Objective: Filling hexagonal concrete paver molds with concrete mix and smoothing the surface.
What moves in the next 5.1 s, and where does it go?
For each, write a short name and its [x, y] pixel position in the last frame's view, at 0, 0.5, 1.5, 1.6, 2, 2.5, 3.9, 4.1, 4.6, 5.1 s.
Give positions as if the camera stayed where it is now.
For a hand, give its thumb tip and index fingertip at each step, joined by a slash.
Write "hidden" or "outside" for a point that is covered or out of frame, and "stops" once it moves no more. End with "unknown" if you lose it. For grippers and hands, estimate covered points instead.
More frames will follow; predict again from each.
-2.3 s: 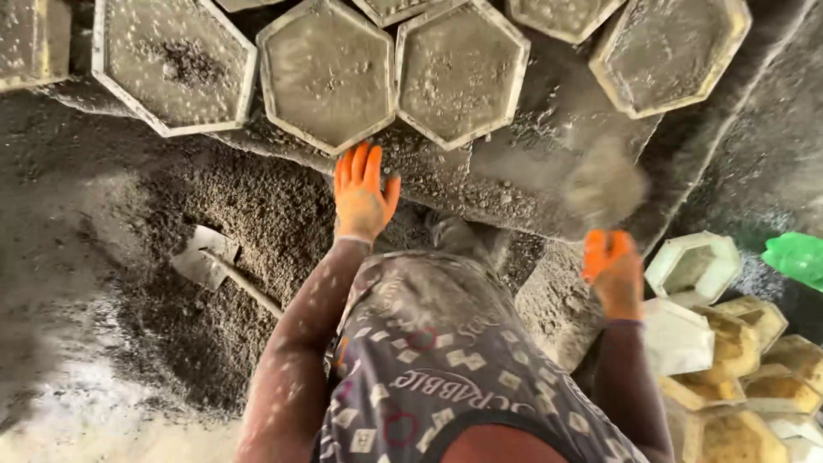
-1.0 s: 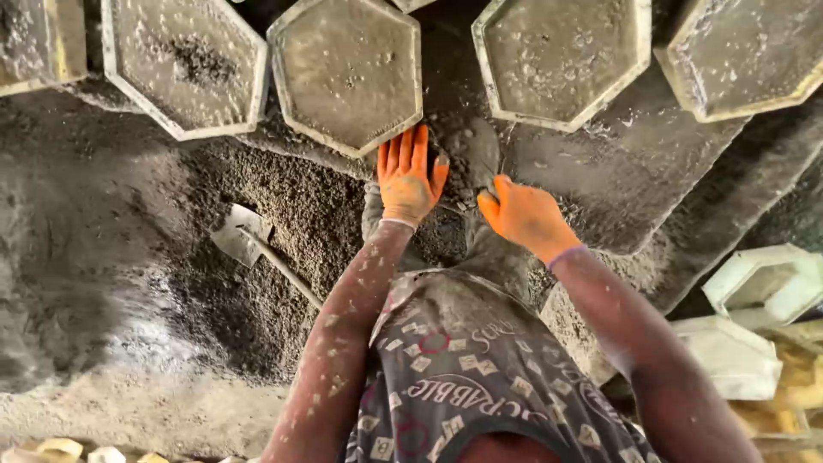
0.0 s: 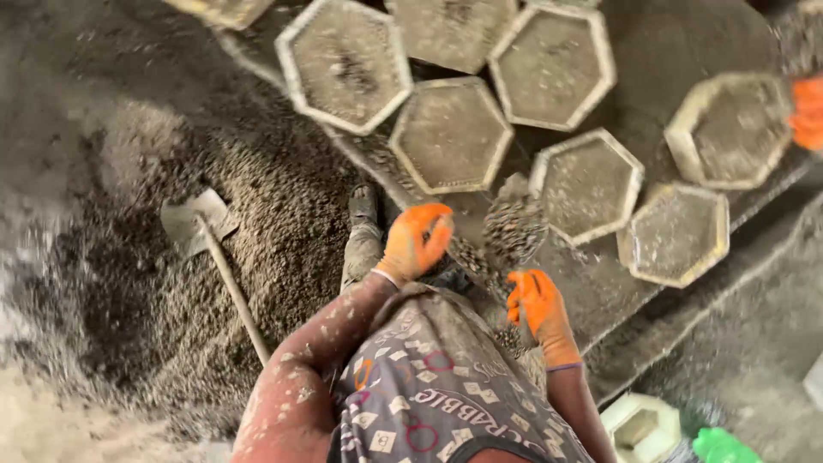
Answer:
metal trowel: [514, 229] [453, 133] [552, 270] [559, 276] [598, 328] [574, 368] [511, 156] [406, 136] [419, 93] outside
large white hexagonal mold: [345, 64] [345, 64] [335, 191] [343, 199] [588, 149] [696, 85] [648, 97] stops
left hand: [448, 227]/[448, 214] [307, 125]/[284, 118] [301, 234]/[309, 242] [299, 251]/[310, 260] [524, 167]/[524, 161] [644, 96]/[635, 102] [396, 243]/[395, 233] [384, 242]/[383, 233] [371, 224]/[370, 215] [454, 48]/[430, 3]
right hand: [519, 275]/[509, 280] [461, 190]/[453, 197] [536, 311]/[527, 308] [543, 318]/[530, 316] [575, 368]/[558, 362] [544, 403]/[529, 391] [499, 213]/[496, 221] [407, 222]/[413, 221] [425, 169]/[433, 156] [507, 47]/[524, 42]

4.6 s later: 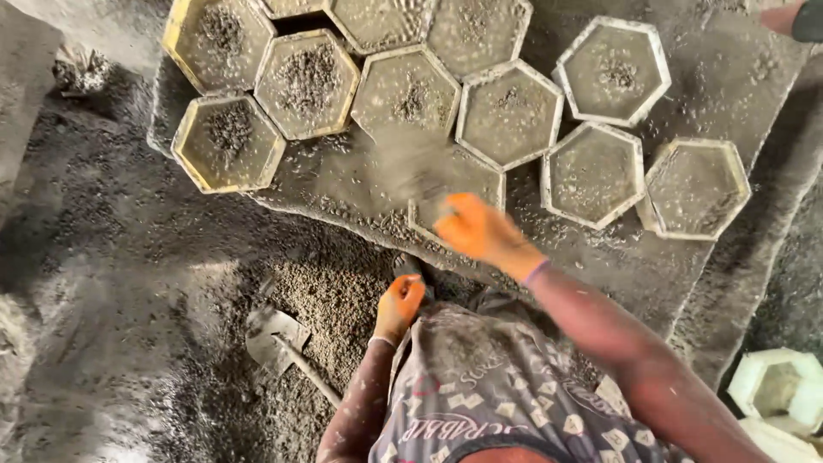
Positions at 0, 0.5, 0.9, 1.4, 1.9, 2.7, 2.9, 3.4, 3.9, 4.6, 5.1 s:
metal trowel: [411, 167] [455, 36] [446, 60] [407, 100] [262, 294] [290, 128] [443, 135] [565, 176] [587, 239] [703, 224] [788, 257]
beige hexagonal mold: [457, 190] [457, 190] [457, 190] [457, 190] [457, 190] [457, 190] [457, 190] [457, 190] [460, 186] [531, 213] [647, 201]
off-white hexagonal mold: [593, 175] [593, 175] [593, 175] [593, 175] [593, 175] [593, 175] [593, 175] [593, 175] [593, 175] [619, 172] [736, 159]
left hand: [418, 283]/[414, 275] [426, 115]/[392, 92] [426, 100]/[397, 82] [411, 111]/[390, 93] [253, 280]/[224, 275] [346, 299]/[337, 295] [345, 282]/[335, 278] [261, 205]/[267, 220] [422, 187]/[411, 177] [500, 209]/[492, 201] [610, 170]/[604, 171]
right hand: [441, 223]/[444, 209] [468, 93]/[480, 83] [449, 122]/[460, 111] [424, 161]/[434, 157] [302, 327]/[306, 312] [325, 196]/[337, 177] [444, 200]/[453, 198] [536, 233]/[540, 231] [533, 270]/[541, 268] [645, 221]/[644, 226] [716, 265]/[720, 271]

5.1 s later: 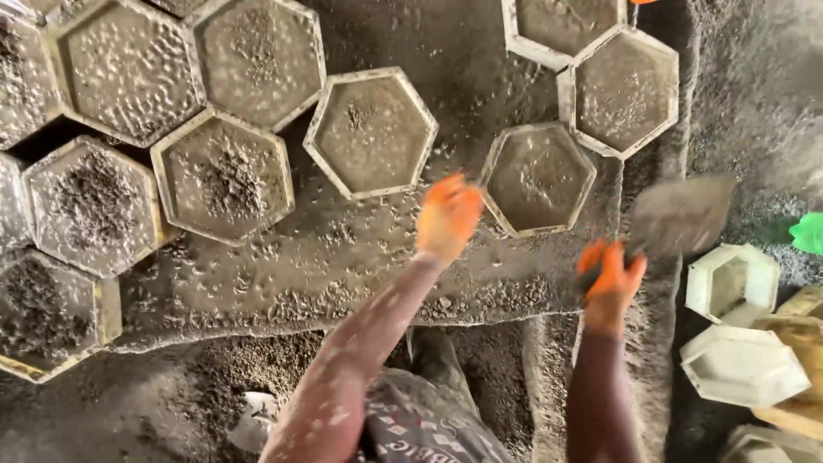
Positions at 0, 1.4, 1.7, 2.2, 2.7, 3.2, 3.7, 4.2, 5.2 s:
metal trowel: [679, 216] [449, 290] [464, 288] [499, 285] [397, 253] [286, 105] [263, 108] [300, 239] [326, 234]
pale yellow hexagonal mold: [49, 313] [36, 316] [177, 353] [429, 231] stops
cream hexagonal mold: [224, 176] [224, 176] [224, 176] [224, 176] [331, 213] [291, 235] stops
left hand: [466, 193]/[464, 191] [98, 338]/[103, 338] [216, 392]/[211, 397] [236, 266]/[243, 272] [388, 290]/[389, 287] [234, 215]/[199, 187] unknown
right hand: [614, 246]/[621, 250] [437, 352]/[442, 341] [441, 354]/[448, 341] [470, 353]/[475, 337] [397, 327]/[397, 313] [301, 169]/[315, 176] [255, 126]/[267, 126] [313, 301]/[312, 302] [339, 302]/[341, 298]

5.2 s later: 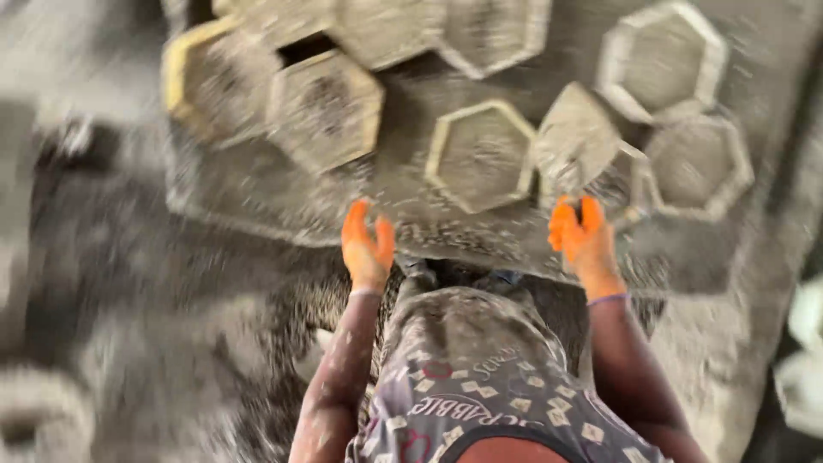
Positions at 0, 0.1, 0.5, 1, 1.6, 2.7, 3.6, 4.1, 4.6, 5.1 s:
metal trowel: [574, 139] [492, 142] [349, 47] [339, 81] [334, 129] [341, 87] [311, 79] [309, 134] [314, 126] [320, 122]
yellow hexagonal mold: [325, 111] [325, 111] [325, 111] [325, 111] [325, 111] [325, 111] [325, 111] [325, 111] [325, 111] [319, 130]
left hand: [383, 220]/[362, 202] [365, 206]/[340, 190] [324, 137]/[287, 124] [325, 131]/[293, 120] [334, 137]/[317, 118] [333, 355]/[323, 358] [314, 309]/[308, 306] [308, 256]/[299, 250] [306, 238]/[298, 229] [298, 167]/[295, 181]
right hand: [565, 203]/[564, 201] [500, 198]/[501, 199] [365, 106]/[380, 98] [354, 142]/[368, 130] [351, 183]/[361, 182] [368, 125]/[357, 106] [345, 120]/[357, 139] [331, 172]/[354, 175] [349, 166]/[366, 171] [354, 162]/[373, 168]

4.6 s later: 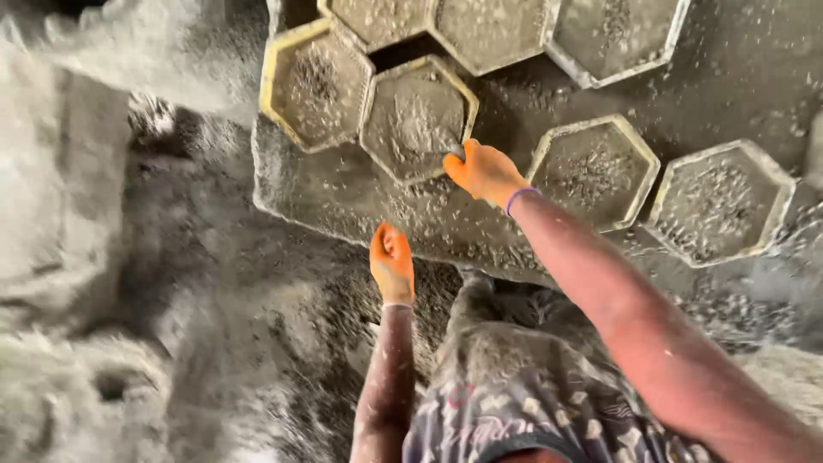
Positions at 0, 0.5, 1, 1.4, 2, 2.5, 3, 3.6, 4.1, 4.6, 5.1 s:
metal trowel: [422, 122] [437, 121] [788, 258] [805, 245] outside outside [679, 316] [579, 200] [484, 121] [508, 175] [656, 39]
pale yellow hexagonal mold: [718, 202] [718, 202] [718, 202] [718, 202] outside outside outside hidden hidden hidden hidden
yellow hexagonal mold: [418, 120] [418, 122] [436, 122] [511, 198] [638, 178] [734, 154] stops
white hexagonal mold: [615, 28] [615, 28] [615, 28] [615, 28] [615, 28] [615, 28] [657, 38] [640, 61] stops
left hand: [396, 237]/[386, 227] [391, 161]/[385, 175] [424, 174]/[421, 172] [502, 249]/[492, 259] [644, 230]/[629, 239] [733, 200]/[735, 205] [649, 103]/[628, 113] [467, 164]/[440, 143] [473, 111]/[463, 85] [469, 189]/[462, 172] [485, 220]/[490, 215]
right hand: [455, 168]/[469, 173] [470, 167]/[485, 173] [692, 281]/[702, 288] [719, 250]/[733, 255] outside outside [680, 372]/[680, 379] [585, 248]/[590, 251] [490, 157]/[499, 162] [533, 217]/[536, 225] [665, 101]/[692, 97]

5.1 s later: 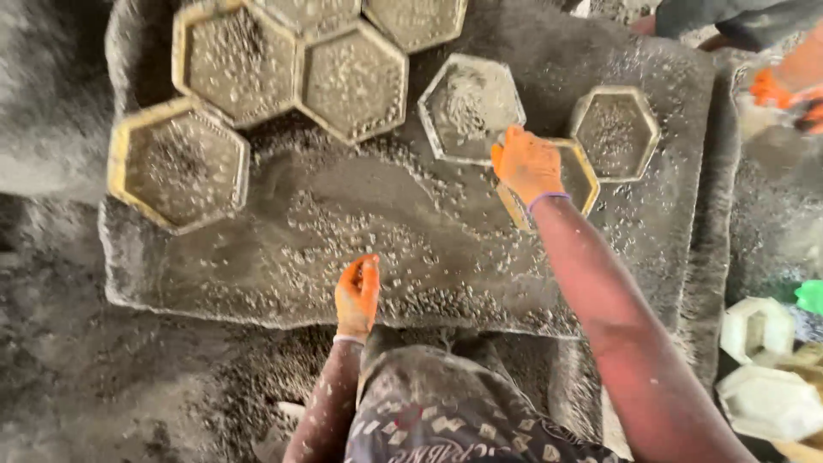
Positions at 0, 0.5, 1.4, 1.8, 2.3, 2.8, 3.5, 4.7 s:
metal trowel: [478, 103] [483, 103] [629, 293] [635, 290] [610, 329] [542, 319] [475, 278] [375, 242]
white hexagonal mold: [472, 109] [472, 109] [504, 121] [555, 146] [579, 163] stops
yellowish hexagonal mold: [414, 15] [414, 15] [414, 15] [414, 15] [423, 16] [450, 81] [490, 173] [490, 173]
left hand: [370, 268]/[375, 262] [359, 276]/[361, 269] [475, 156]/[465, 146] [536, 187]/[520, 180] [466, 54]/[461, 23] unknown
right hand: [495, 150]/[514, 146] [489, 143]/[493, 158] [603, 323]/[598, 328] [609, 327]/[602, 324] [586, 363]/[584, 360] [549, 372]/[545, 365] [488, 324]/[488, 325] [395, 275]/[406, 268]

